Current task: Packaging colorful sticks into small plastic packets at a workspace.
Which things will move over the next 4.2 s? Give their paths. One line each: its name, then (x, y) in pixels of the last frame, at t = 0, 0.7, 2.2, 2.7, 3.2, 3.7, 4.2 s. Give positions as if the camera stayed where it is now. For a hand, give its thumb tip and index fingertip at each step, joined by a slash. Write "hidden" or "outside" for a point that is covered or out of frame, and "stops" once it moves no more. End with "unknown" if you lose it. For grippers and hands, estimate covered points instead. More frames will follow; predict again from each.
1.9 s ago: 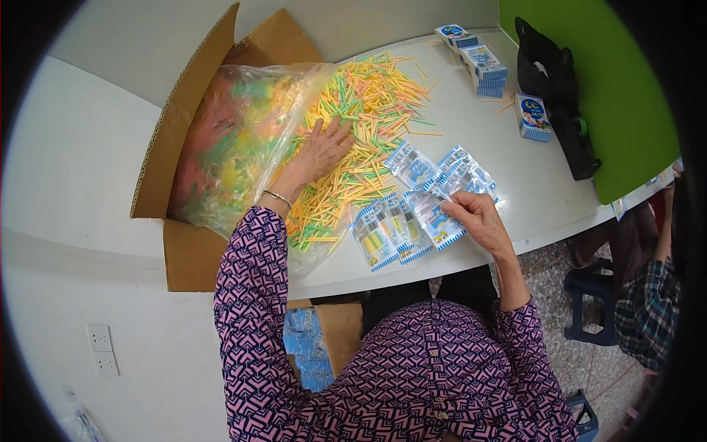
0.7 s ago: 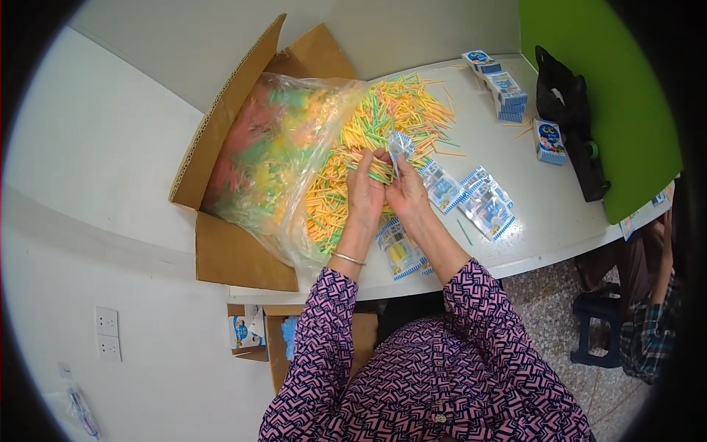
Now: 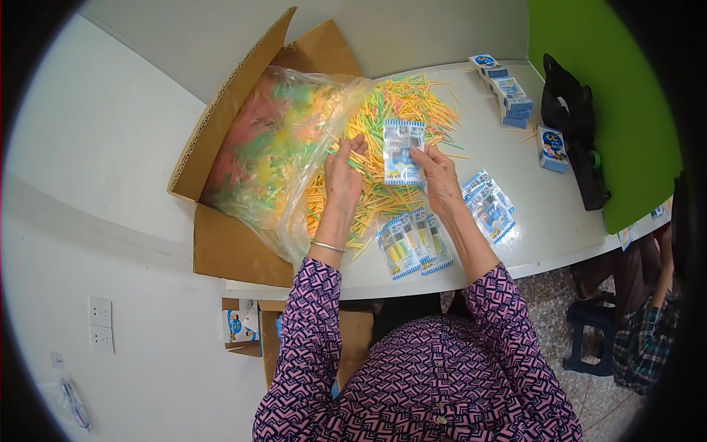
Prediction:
blue and white plastic packet: (403, 151) (428, 202) (409, 248) (402, 249) stops
blue and white plastic packet: (492, 212) (492, 212) (486, 208) (472, 198) (449, 214) (446, 203) (462, 197)
bunch of colorful sticks: (352, 158) (400, 165) (405, 245) (400, 249) stops
left hand: (344, 137)/(359, 138) (393, 139)/(419, 152) (405, 229)/(405, 204) (463, 201)/(458, 183) (442, 203)/(439, 201) (425, 177)/(422, 170) (374, 173)/(387, 154)
right hand: (417, 150)/(411, 149) (430, 196)/(426, 205) (485, 207)/(496, 197) (475, 212)/(483, 186) (453, 213)/(460, 215) (457, 199)/(467, 210) (473, 198)/(483, 215)

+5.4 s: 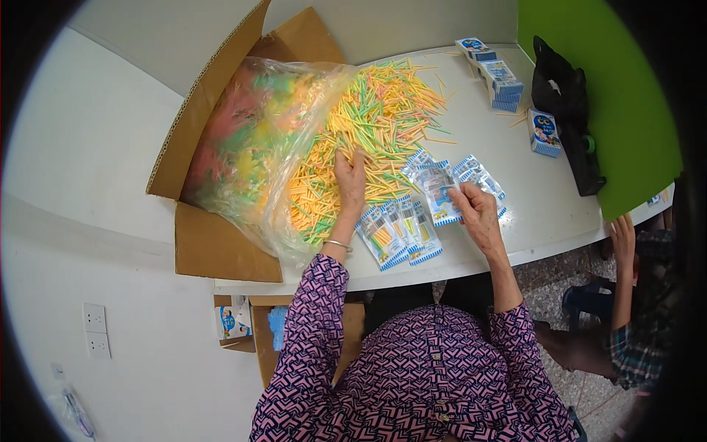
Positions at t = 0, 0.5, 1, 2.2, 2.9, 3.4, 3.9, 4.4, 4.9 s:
blue and white plastic packet: (441, 193) (433, 194) (426, 130) (416, 178) (415, 201) (410, 194) (408, 196) (404, 195) (398, 190)
bunch of colorful sticks: (350, 155) (358, 152) (394, 154) (361, 146) (385, 165) (380, 162) (387, 170) (403, 193) (397, 195)
left hand: (363, 147)/(361, 150) (371, 151)/(368, 149) (382, 130)/(386, 130) (346, 121)/(365, 129) (391, 139)/(414, 155) (387, 148)/(395, 150) (386, 150)/(402, 154) (388, 148)/(402, 149) (373, 133)/(383, 130)
right hand: (452, 192)/(462, 208) (448, 190)/(452, 206) (423, 137)/(409, 133) (426, 174)/(424, 182) (422, 198)/(417, 203) (420, 191)/(412, 191) (417, 194)/(409, 194) (412, 193)/(403, 192) (408, 191)/(398, 188)

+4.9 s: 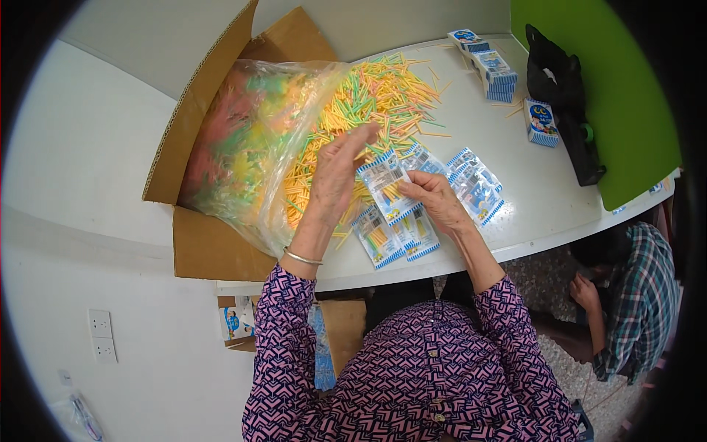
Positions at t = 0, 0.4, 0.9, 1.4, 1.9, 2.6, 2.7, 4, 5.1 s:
blue and white plastic packet: (389, 187) (386, 182) (385, 203) (382, 226) (364, 231) stops
blue and white plastic packet: (478, 193) (478, 193) (478, 193) (478, 193) (477, 194) (433, 209) (433, 209) (444, 197) (403, 203)
bunch of colorful sticks: (391, 191) (389, 188) (388, 206) (383, 227) hidden hidden hidden (370, 234) (370, 234)
left hand: (362, 130)/(373, 127) (379, 172)/(377, 154) (387, 194)/(382, 172) (379, 206)/(377, 190) (422, 192)/(415, 169) (424, 193)/(424, 188) (423, 192)/(423, 187) (354, 138)/(353, 133) (342, 134)/(350, 139)
right hand: (401, 187)/(392, 184) (398, 187)/(388, 183) (393, 210)/(386, 209) (429, 201)/(435, 185) (491, 183)/(494, 176) (443, 200)/(446, 196) (442, 200)/(446, 197) (455, 194)/(465, 204) (416, 197)/(419, 209)

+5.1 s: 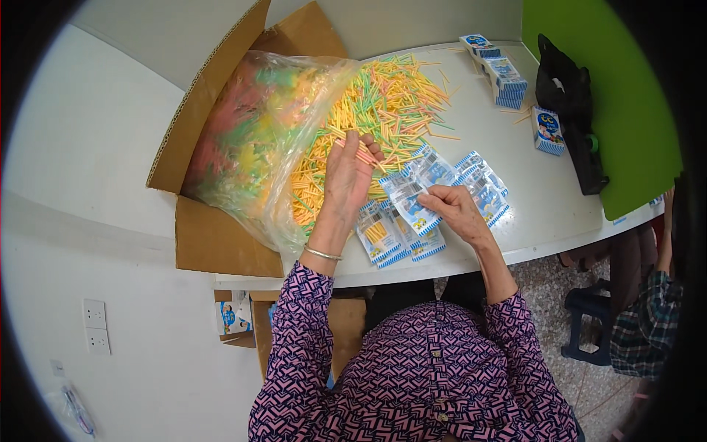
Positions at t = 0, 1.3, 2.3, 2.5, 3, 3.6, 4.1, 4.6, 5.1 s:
blue and white plastic packet: (412, 202) (422, 215) (410, 217) (396, 215) (387, 226) (367, 238) stops
blue and white plastic packet: (432, 168) (432, 168) (432, 168) (432, 168) (432, 168) (432, 158) (433, 208) (455, 183) (458, 187)
bunch of colorful sticks: (359, 151) (392, 176) (409, 219) (398, 220) (387, 234) (365, 241) stops
left hand: (350, 131)/(358, 137) (397, 170)/(408, 179) (404, 202)/(399, 175) (396, 198)/(395, 175) (391, 211)/(389, 187) (404, 175)/(395, 151) (418, 191)/(416, 186) (353, 148)/(360, 134) (365, 147)/(371, 139)
right hand: (423, 197)/(425, 210) (428, 210)/(429, 222) (417, 209)/(413, 208) (408, 215)/(406, 210) (399, 231)/(399, 227) (449, 164)/(452, 158) (437, 197)/(440, 193) (466, 180)/(467, 190) (467, 184)/(466, 188)

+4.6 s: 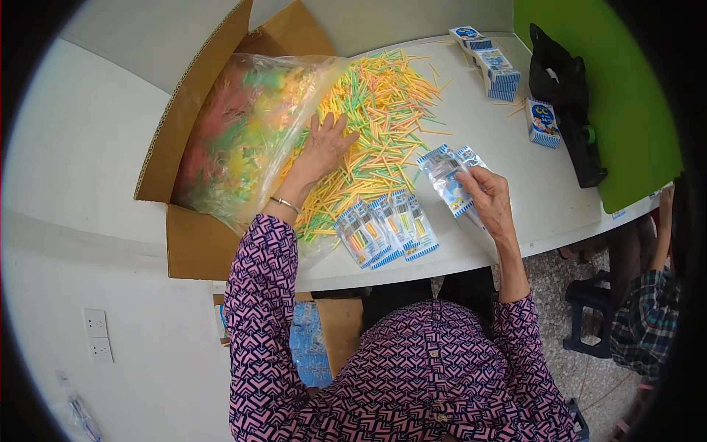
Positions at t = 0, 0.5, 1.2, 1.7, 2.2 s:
blue and white plastic packet: (447, 180) (450, 184) (396, 127) (382, 127) (395, 154)
bunch of colorful sticks: hidden hidden (370, 145) (354, 153) (335, 133)
left hand: (344, 147)/(351, 132) (357, 146)/(362, 137) (351, 121)/(362, 124) (355, 132)/(361, 130) (347, 131)/(345, 138)
right hand: (459, 177)/(461, 187) (461, 181)/(460, 184) (396, 129)/(388, 128) (394, 127)/(388, 125) (407, 152)/(402, 155)

